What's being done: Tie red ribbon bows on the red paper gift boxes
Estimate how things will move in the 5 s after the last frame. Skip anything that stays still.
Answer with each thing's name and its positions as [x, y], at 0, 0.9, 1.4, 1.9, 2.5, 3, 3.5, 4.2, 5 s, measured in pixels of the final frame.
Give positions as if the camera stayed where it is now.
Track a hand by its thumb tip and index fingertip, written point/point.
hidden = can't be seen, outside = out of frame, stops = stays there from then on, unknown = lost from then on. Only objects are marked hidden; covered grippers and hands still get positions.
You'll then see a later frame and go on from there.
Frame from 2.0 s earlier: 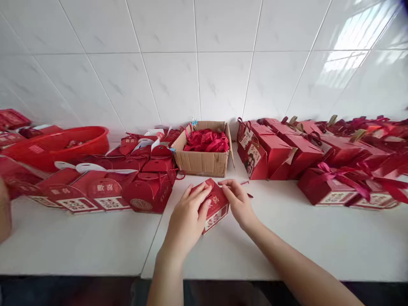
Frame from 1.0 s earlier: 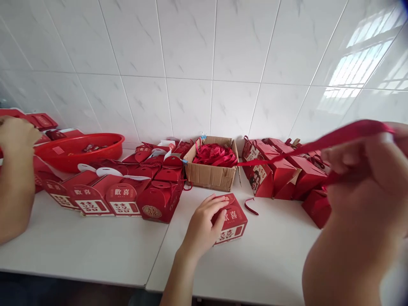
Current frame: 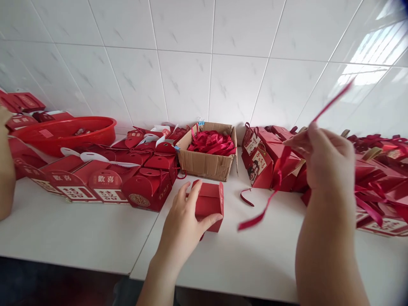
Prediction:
red satin ribbon: [285, 157] [227, 187] [251, 194] [251, 195] [249, 194] [244, 196] [236, 196] [215, 177] [203, 184]
left hand: [217, 209]/[202, 181] [213, 179]/[213, 187] [204, 188]/[208, 189] [213, 194]/[214, 200] [215, 195]/[217, 195] [209, 190]/[217, 192] [215, 184]/[210, 194] [195, 179]/[199, 174] [196, 193]/[199, 186]
right hand: [306, 128]/[291, 141] [223, 190]/[222, 191] [242, 181]/[247, 189] [237, 186]/[243, 195] [237, 186]/[243, 194] [230, 188]/[238, 193] [221, 176]/[220, 180] [210, 169]/[214, 180] [206, 185]/[210, 191]

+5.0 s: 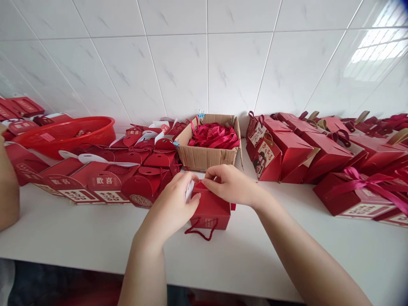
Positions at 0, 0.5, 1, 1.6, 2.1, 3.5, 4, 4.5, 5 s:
red satin ribbon: [204, 182] [268, 199] [268, 201] [264, 199] [186, 188] [174, 182] [185, 188] [189, 189] [198, 189]
left hand: [198, 192]/[201, 184] [198, 193]/[201, 180] [199, 193]/[202, 178] [188, 180]/[191, 186] [187, 178]/[188, 186] [72, 171]/[80, 179] [86, 170]/[95, 179] [98, 170]/[100, 179] [143, 162]/[141, 161]
right hand: [207, 183]/[212, 189] [201, 182]/[208, 191] [201, 182]/[209, 192] [199, 183]/[206, 193] [195, 187]/[208, 196] [204, 196]/[200, 180] [236, 194]/[231, 194] [236, 198]/[234, 196] [238, 194]/[245, 192]

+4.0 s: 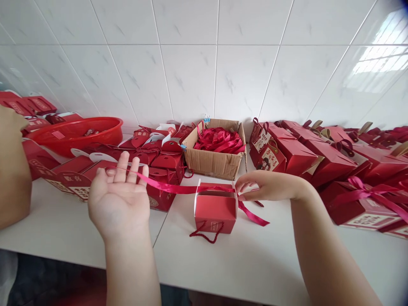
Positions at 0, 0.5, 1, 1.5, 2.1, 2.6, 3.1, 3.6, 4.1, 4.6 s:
red satin ribbon: [194, 190] [198, 190] [206, 191] [209, 190] [214, 191] stops
left hand: [105, 167]/[113, 177] [114, 168]/[117, 176] [156, 162]/[153, 161] [171, 168]/[166, 165] [191, 190]/[187, 191] [191, 188]/[180, 197] stops
right hand: [242, 198]/[237, 198] [242, 202]/[240, 200] [245, 197]/[251, 196] [236, 187]/[244, 195] [251, 191]/[252, 189] [256, 204]/[254, 194] [236, 197]/[247, 204] [240, 201]/[245, 206] [240, 201]/[247, 204] [240, 187]/[246, 199]

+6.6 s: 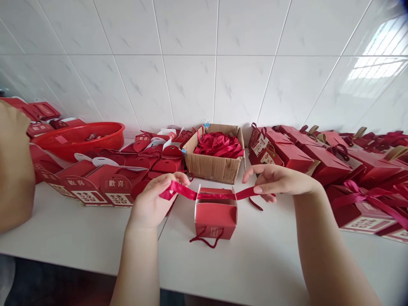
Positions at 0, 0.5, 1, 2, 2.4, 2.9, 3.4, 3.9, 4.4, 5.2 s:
red satin ribbon: [215, 196] [215, 196] [222, 197] [246, 182] [244, 181] [242, 180] [246, 181] [245, 185] [257, 182] [262, 137]
left hand: [170, 178]/[174, 189] [113, 180]/[167, 161] [188, 157]/[186, 149] [221, 116]/[214, 116] [217, 115]/[212, 115] [219, 116]/[214, 116] [222, 116]/[216, 115] [222, 115]/[221, 112] [249, 122]/[247, 123] [272, 139]/[257, 127]
right hand: [256, 192]/[250, 187] [282, 164]/[263, 166] [281, 151]/[273, 157] [290, 128]/[285, 141] [292, 123]/[287, 135] [296, 122]/[291, 130] [302, 120]/[296, 125] [305, 119]/[298, 127] [287, 123]/[283, 132] [263, 140]/[257, 152]

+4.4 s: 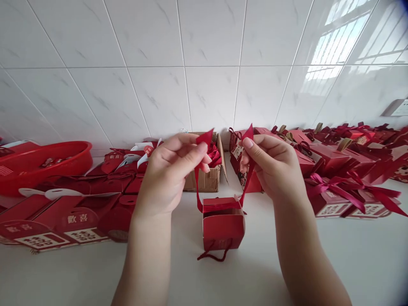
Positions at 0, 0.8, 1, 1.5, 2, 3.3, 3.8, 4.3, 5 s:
red satin ribbon: [222, 205] [225, 154] [225, 153] [229, 158] [227, 164] [215, 175] [214, 169] [210, 163] [220, 180]
left hand: [206, 146]/[205, 146] [232, 158]/[220, 145] [231, 156]/[219, 146] [232, 156]/[220, 148] [229, 165]/[224, 163] [207, 178]/[212, 176] [208, 173]/[211, 166] [202, 165]/[200, 160] [176, 172]/[166, 172]
right hand: [244, 141]/[243, 149] [227, 157]/[222, 169] [226, 156]/[224, 170] [237, 146]/[224, 166] [230, 153]/[228, 175] [225, 168]/[234, 182] [223, 163]/[225, 177] [223, 162]/[217, 175] [256, 171]/[247, 178]

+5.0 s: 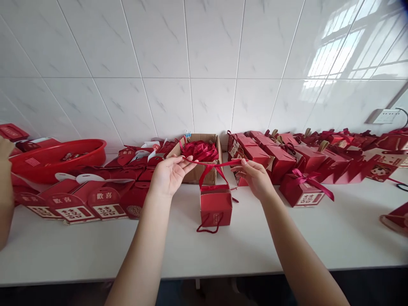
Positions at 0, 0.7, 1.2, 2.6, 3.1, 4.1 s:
red satin ribbon: [215, 166] [221, 182] [224, 182] [218, 188] [219, 190] [217, 193]
left hand: [183, 159]/[176, 158] [206, 179]/[200, 167] [213, 194]/[214, 188] [200, 200]/[185, 204] [195, 203]/[181, 209] [188, 200]/[175, 212]
right hand: [242, 160]/[236, 166] [252, 180]/[250, 186] [254, 180]/[253, 185] [255, 185]/[257, 187] [256, 184]/[259, 187] [263, 182]/[265, 187]

